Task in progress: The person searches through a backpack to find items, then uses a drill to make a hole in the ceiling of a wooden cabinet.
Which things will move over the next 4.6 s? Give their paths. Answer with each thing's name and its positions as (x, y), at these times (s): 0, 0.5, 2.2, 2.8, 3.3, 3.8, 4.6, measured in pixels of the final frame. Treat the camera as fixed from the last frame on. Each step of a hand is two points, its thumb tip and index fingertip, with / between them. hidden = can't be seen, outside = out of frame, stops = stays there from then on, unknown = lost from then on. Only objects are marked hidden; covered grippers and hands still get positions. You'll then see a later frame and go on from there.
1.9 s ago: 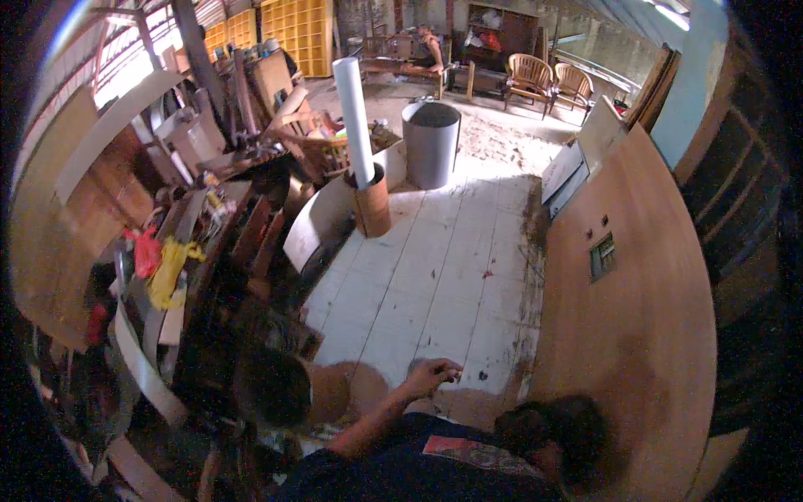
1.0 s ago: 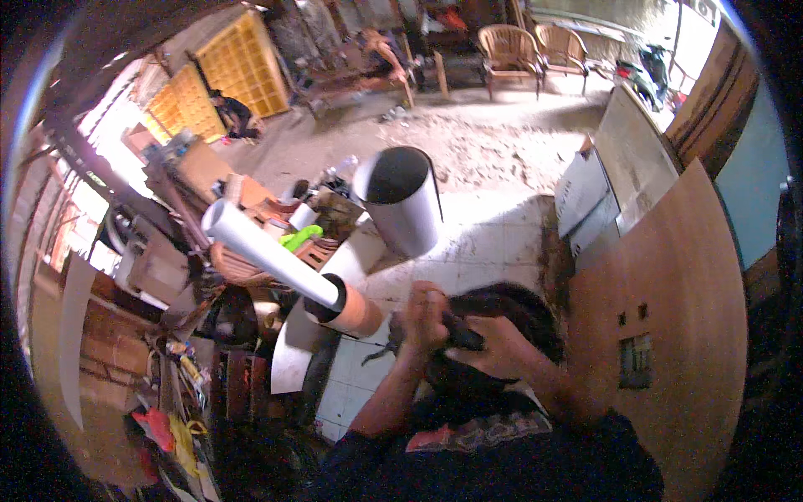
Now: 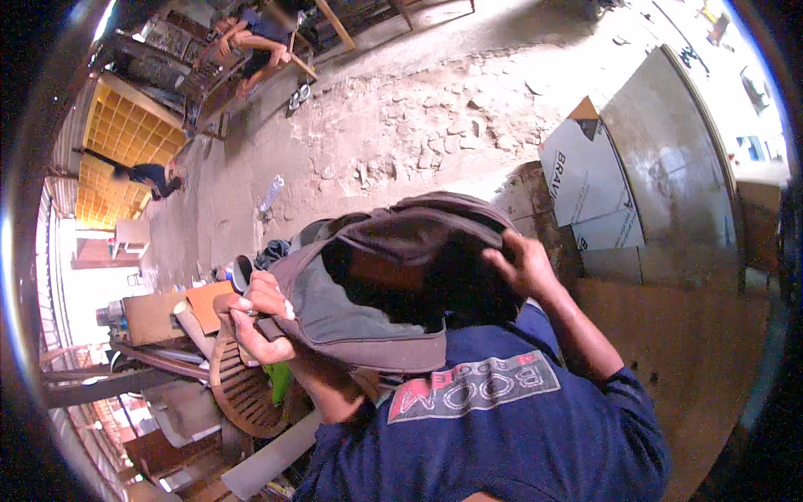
dark brown backpack: (395, 279) (330, 110) (193, 123) (166, 143) (151, 157) (138, 173) (127, 203)
left hand: (235, 312)/(247, 301) (233, 150)/(240, 144) (153, 152)/(157, 150) (149, 163)/(151, 163) (140, 167)/(142, 166) (127, 185)/(129, 184) (121, 216)/(122, 214)
right hand: (488, 257)/(503, 246) (404, 66)/(419, 70) (211, 124)/(200, 131) (165, 150)/(163, 155) (150, 164)/(146, 168) (140, 180)/(139, 182) (126, 205)/(125, 206)

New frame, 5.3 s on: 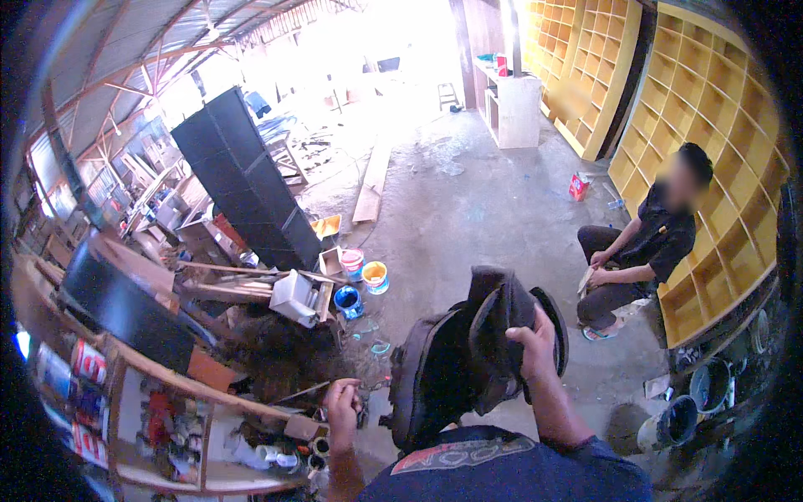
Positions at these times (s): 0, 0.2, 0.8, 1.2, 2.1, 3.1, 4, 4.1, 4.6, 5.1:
dark brown backpack: (470, 351) (460, 284) (465, 159) (443, 113) (430, 76) (437, 60) (468, 40) (474, 45) (477, 40) (481, 49)
left hand: (348, 387)/(359, 385) (393, 313)/(395, 307) (429, 174)/(425, 177) (419, 124)/(418, 126) (415, 82)/(413, 85) (431, 59)/(430, 60) (461, 38)/(462, 38) (467, 42)/(467, 41) stops
right hand: (511, 337)/(512, 305) (499, 266)/(503, 246) (478, 150)/(481, 144) (460, 105)/(460, 101) (439, 73)/(439, 72) (444, 57)/(445, 58) (476, 41)/(481, 40) (483, 46)/(488, 47) (479, 40)/(481, 38) (483, 55)/(486, 55)

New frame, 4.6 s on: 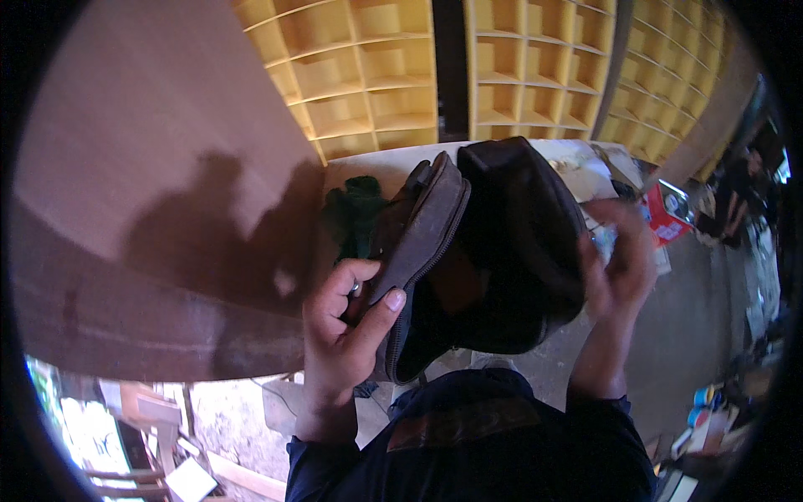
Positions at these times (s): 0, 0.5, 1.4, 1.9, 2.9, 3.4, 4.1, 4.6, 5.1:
dark brown backpack: (470, 257) (436, 260) (492, 278) (499, 272) (458, 237) (466, 250) (463, 249) (471, 254) (472, 256)
clump of screws and metal bits: hidden hidden (433, 260) (433, 260) (448, 240) (459, 224) (474, 256) (506, 256) (536, 245)
left hand: (398, 293)/(389, 276) (325, 291)/(316, 292) (442, 358)/(406, 340) (463, 317)/(414, 297) (410, 293)/(386, 297) (343, 278)/(325, 257) (339, 270)/(318, 281) (355, 271)/(333, 276) (358, 268)/(335, 273)
right hand: (581, 240)/(588, 203) (447, 261)/(447, 245) (496, 239)/(496, 222) (484, 241)/(484, 222) (422, 239)/(421, 220) (480, 233)/(453, 202) (471, 290)/(470, 217) (502, 286)/(521, 207) (547, 277)/(545, 203)

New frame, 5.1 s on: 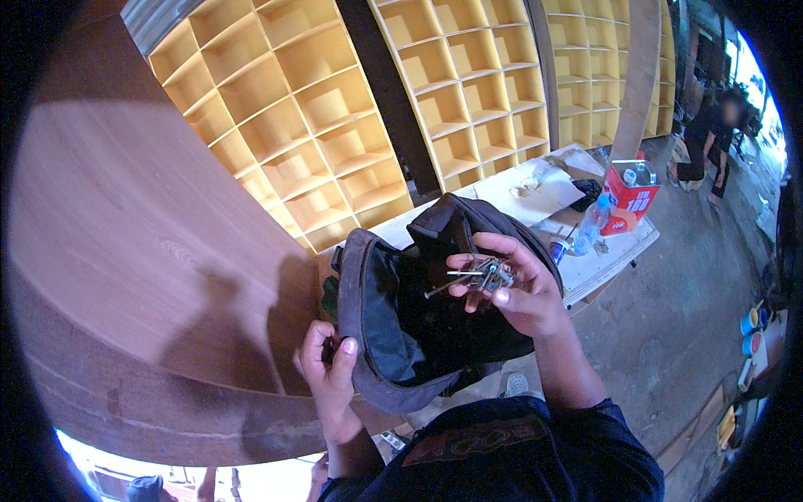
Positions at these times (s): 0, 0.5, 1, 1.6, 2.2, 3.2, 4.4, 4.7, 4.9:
clump of screws and metal bits: (487, 274) (498, 261) (489, 262) (472, 286) (464, 282) (488, 257) (508, 263) (567, 297) (624, 317)
small metal drill bit: hidden hidden hidden hidden (423, 296) (397, 307) (328, 328) (443, 429) (485, 395)
left hand: (350, 337)/(335, 346) (350, 339)/(336, 348) (359, 326)/(339, 321) (446, 305)/(448, 289) (420, 307)/(415, 294) (389, 301)/(379, 306) (329, 333)/(324, 324) (438, 440)/(437, 418) (516, 444)/(524, 428)
right hand: (496, 296)/(477, 239) (526, 262)/(485, 235) (510, 264)/(475, 244) (458, 312)/(453, 266) (455, 305)/(450, 265) (525, 238)/(465, 259) (534, 251)/(485, 259) (598, 290)/(553, 286) (647, 315)/(617, 306)

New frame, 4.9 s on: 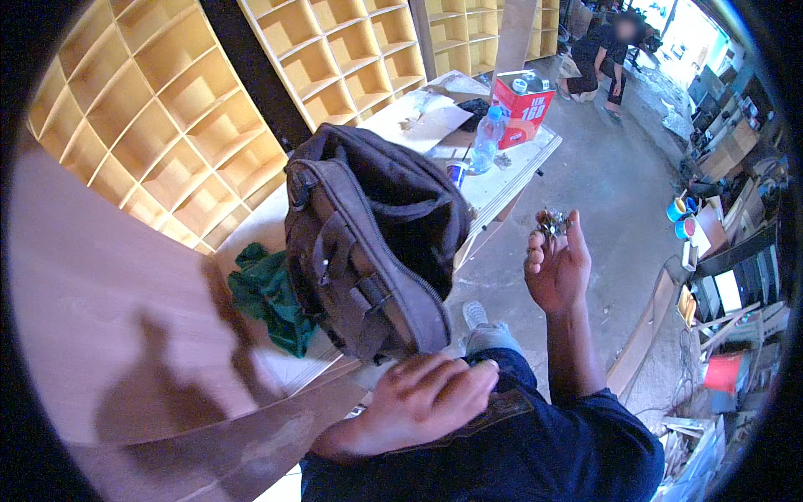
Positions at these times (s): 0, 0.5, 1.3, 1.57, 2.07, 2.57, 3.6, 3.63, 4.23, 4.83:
dark brown backpack: (374, 238) (374, 238) (374, 238) (374, 238) (374, 238) (374, 238) (348, 260) (346, 261) (369, 274) (354, 275)
clump of screws and metal bits: (552, 223) (537, 207) (490, 214) (480, 222) (468, 223) (418, 226) (329, 273) (320, 279) (321, 258) (321, 258)
small metal drill bit: (426, 349) (475, 247) (506, 171) hidden hidden hidden hidden hidden hidden hidden
left hand: (485, 390)/(486, 371) (483, 226)/(480, 222) (489, 188)/(503, 184) (479, 196)/(492, 184) (471, 194)/(497, 177) (409, 211)/(448, 181) (312, 271)/(318, 248) (307, 275)/(306, 254) (329, 302)/(306, 294) (326, 259)/(310, 247)
right hand: (579, 215)/(542, 212) (561, 181)/(542, 188) (517, 186)/(506, 191) (519, 203)/(501, 194) (522, 200)/(498, 162) (482, 203)/(458, 170) (400, 229)/(372, 217) (404, 230)/(374, 217) (482, 259)/(445, 253) (481, 259)/(446, 257)

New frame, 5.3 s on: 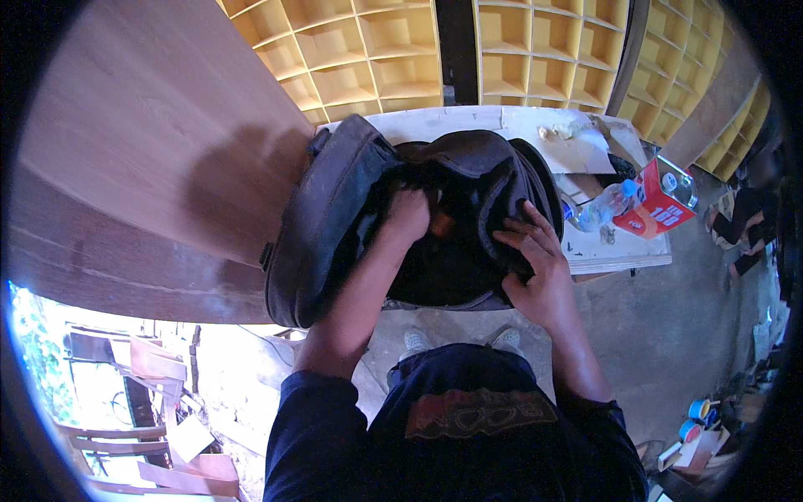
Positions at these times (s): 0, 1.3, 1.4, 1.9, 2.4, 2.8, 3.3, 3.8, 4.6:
dark brown backpack: (420, 223) (416, 225) (413, 226) (428, 218) (439, 224) (429, 227) (428, 230) (427, 237) (427, 242)
flat orange piece: (440, 223) (312, 201) (307, 202) hidden hidden hidden hidden hidden hidden
left hand: (430, 205)/(433, 181) (269, 224)/(267, 222) (266, 224)/(265, 222) (442, 287)/(457, 281) (394, 170)/(390, 157) (412, 205)/(416, 194) (392, 211)/(395, 199) (406, 220)/(403, 203) (387, 194)/(379, 174)
right hand: (521, 273)/(505, 236) (485, 251)/(527, 191) (482, 249)/(523, 190) (503, 251)/(518, 190) (545, 273)/(555, 233) (536, 270)/(546, 230) (529, 273)/(541, 231) (526, 274)/(541, 234) (523, 277)/(537, 237)

